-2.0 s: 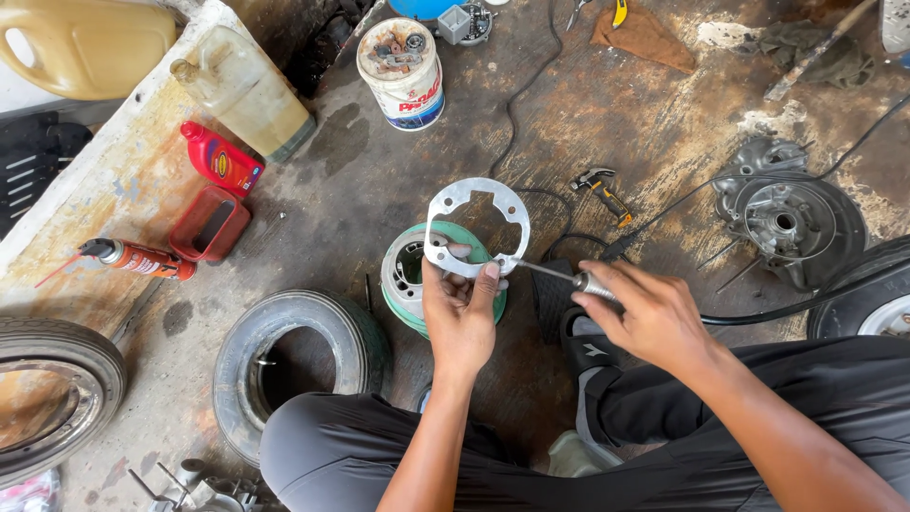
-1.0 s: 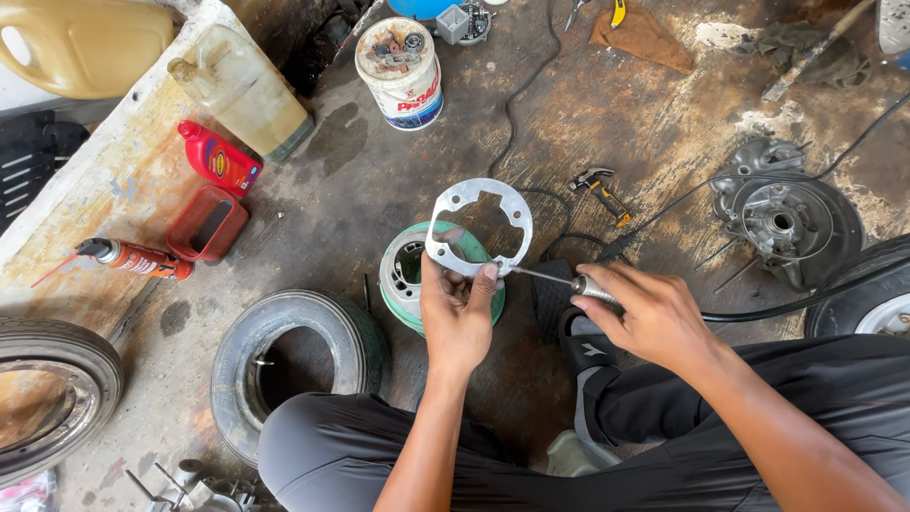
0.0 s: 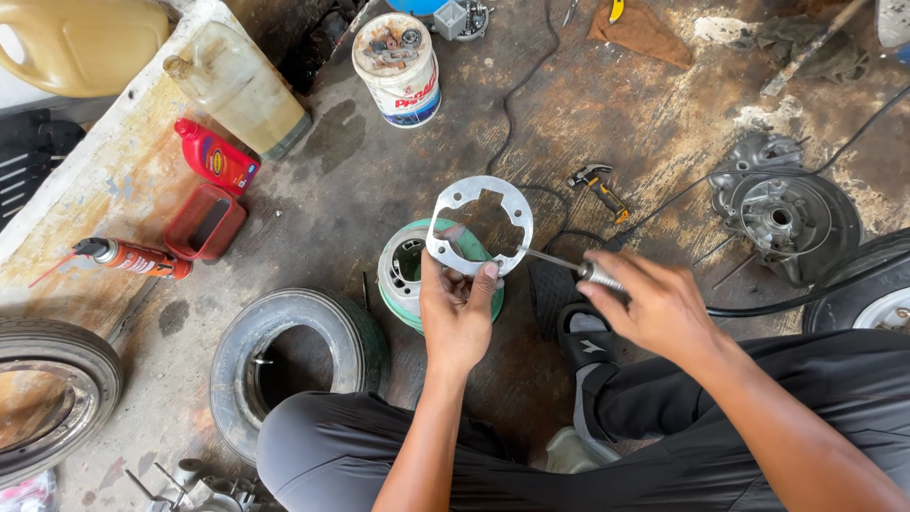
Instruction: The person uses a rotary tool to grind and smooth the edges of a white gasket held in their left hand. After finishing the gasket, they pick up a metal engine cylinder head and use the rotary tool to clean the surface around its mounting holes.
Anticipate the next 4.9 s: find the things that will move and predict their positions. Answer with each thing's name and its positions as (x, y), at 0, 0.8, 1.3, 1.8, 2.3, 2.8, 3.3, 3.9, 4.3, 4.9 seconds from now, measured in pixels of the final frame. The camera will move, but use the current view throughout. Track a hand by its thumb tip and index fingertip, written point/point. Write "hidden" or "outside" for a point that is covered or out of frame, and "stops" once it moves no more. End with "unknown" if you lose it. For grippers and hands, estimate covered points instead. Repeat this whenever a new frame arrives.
left hand: (491, 267)/(460, 233) (478, 263)/(457, 240) (489, 266)/(463, 254) (490, 265)/(461, 242) (489, 266)/(454, 236) (490, 265)/(458, 237) stops

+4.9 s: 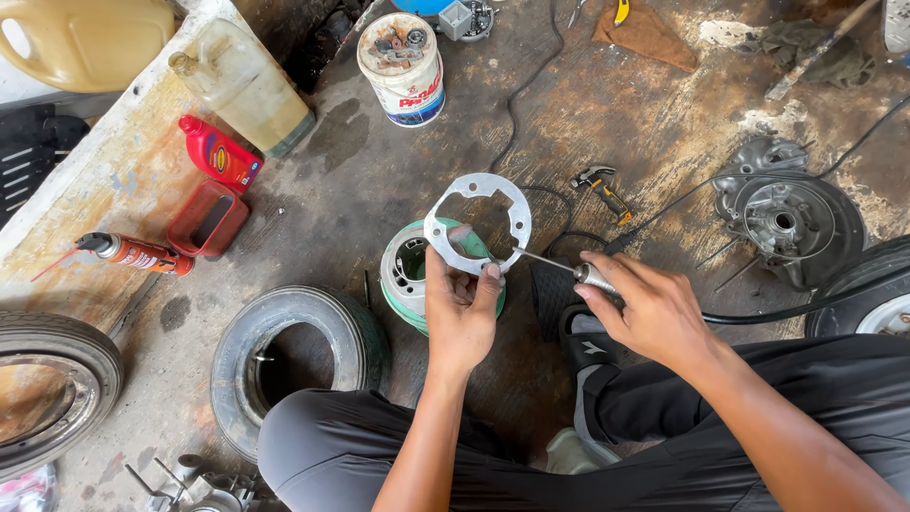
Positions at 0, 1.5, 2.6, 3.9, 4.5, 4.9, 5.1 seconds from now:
white ring-shaped gasket: (478, 225) (480, 225) (484, 227) (529, 245) (564, 285) (551, 293) (548, 296)
metal rotary tool handpiece with flexible shaft: (597, 279) (601, 274) (602, 276) (649, 248) (616, 245) (603, 250) (599, 253)
left hand: (492, 268)/(467, 235) (492, 268)/(469, 234) (497, 270)/(476, 239) (536, 284)/(523, 268) (539, 271)/(521, 238) (539, 273)/(541, 271) (545, 275)/(541, 270)
right hand: (585, 289)/(581, 259) (591, 284)/(584, 255) (590, 288)/(589, 259) (626, 263)/(625, 240) (607, 265)/(610, 272) (596, 272)/(610, 279) (592, 275)/(607, 282)

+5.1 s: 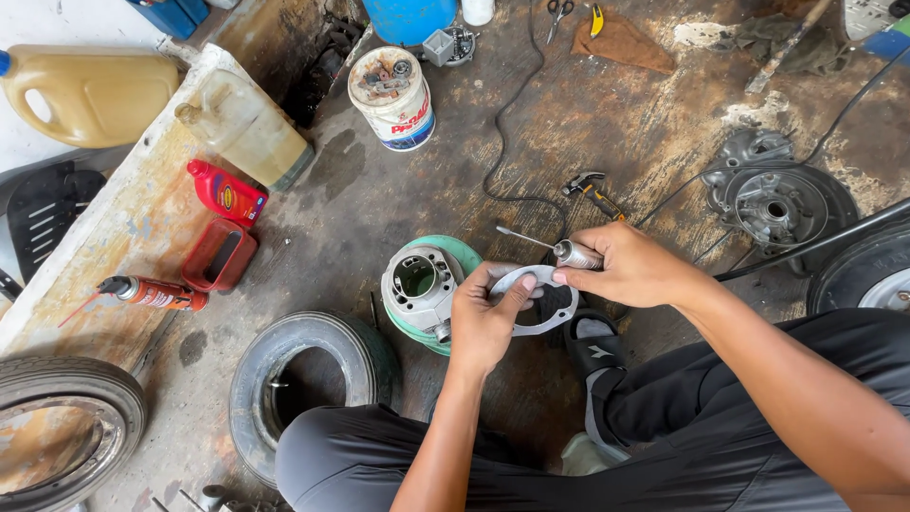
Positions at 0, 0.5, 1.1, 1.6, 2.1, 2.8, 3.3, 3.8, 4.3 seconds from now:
white ring-shaped gasket: (533, 300) (529, 301) (538, 293) (521, 270) (519, 273) (508, 270) stops
metal rotary tool handpiece with flexible shaft: (577, 256) (573, 260) (583, 253) (587, 271) (580, 274) (572, 276) (569, 275) (567, 276) (564, 284)
left hand: (529, 280)/(525, 276) (536, 285)/(531, 274) (518, 279)/(525, 273) (488, 274)/(490, 251) (488, 276)/(487, 247) (477, 280)/(473, 248) (483, 281)/(481, 252) stops
right hand: (572, 278)/(587, 283) (567, 278)/(576, 284) (579, 273)/(568, 259) (570, 278)/(588, 258) (566, 283)/(584, 265) (567, 293)/(568, 263) (560, 286)/(570, 276) (562, 287)/(573, 281) (558, 293)/(564, 284)

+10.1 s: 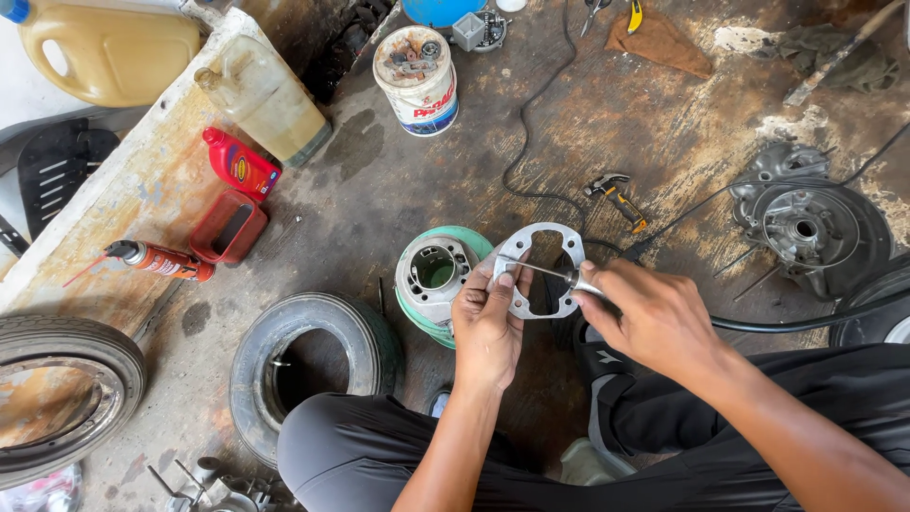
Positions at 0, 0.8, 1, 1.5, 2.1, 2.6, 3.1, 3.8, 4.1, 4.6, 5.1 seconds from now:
white ring-shaped gasket: (539, 270) (530, 272) (530, 272) (530, 272) (524, 273) (528, 272) (525, 271) (525, 272) (526, 272) (512, 271) (526, 275)
metal rotary tool handpiece with flexible shaft: (593, 286) (607, 277) (602, 277) (603, 275) (606, 275) (593, 287) (594, 281) (595, 280) (596, 282) (605, 276) (613, 269)
right hand: (582, 293)/(593, 285) (597, 287)/(609, 274) (590, 288)/(604, 277) (590, 285)/(598, 271) (594, 281)/(605, 264) (580, 292)/(590, 279) (585, 289)/(594, 276) (583, 287)/(593, 276) (584, 289)/(594, 277) (589, 281)/(598, 250) (602, 278)/(609, 248)

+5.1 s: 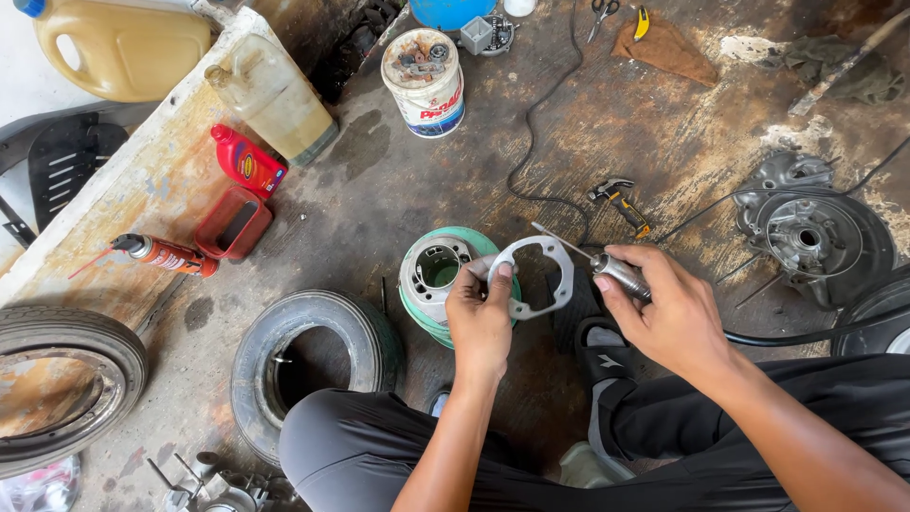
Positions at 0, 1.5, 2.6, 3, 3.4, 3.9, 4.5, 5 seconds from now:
white ring-shaped gasket: (530, 277) (549, 264) stops
metal rotary tool handpiece with flexible shaft: (617, 273) (606, 277) (600, 285) (607, 277) (608, 278) (606, 279) (610, 275) (604, 283)
right hand: (606, 282)/(613, 252) (594, 289)/(602, 282) (587, 296)/(598, 286) (593, 290)/(604, 282) (597, 286)/(605, 279) (595, 287)/(605, 279) (599, 282)/(609, 273) (593, 289)/(603, 281)

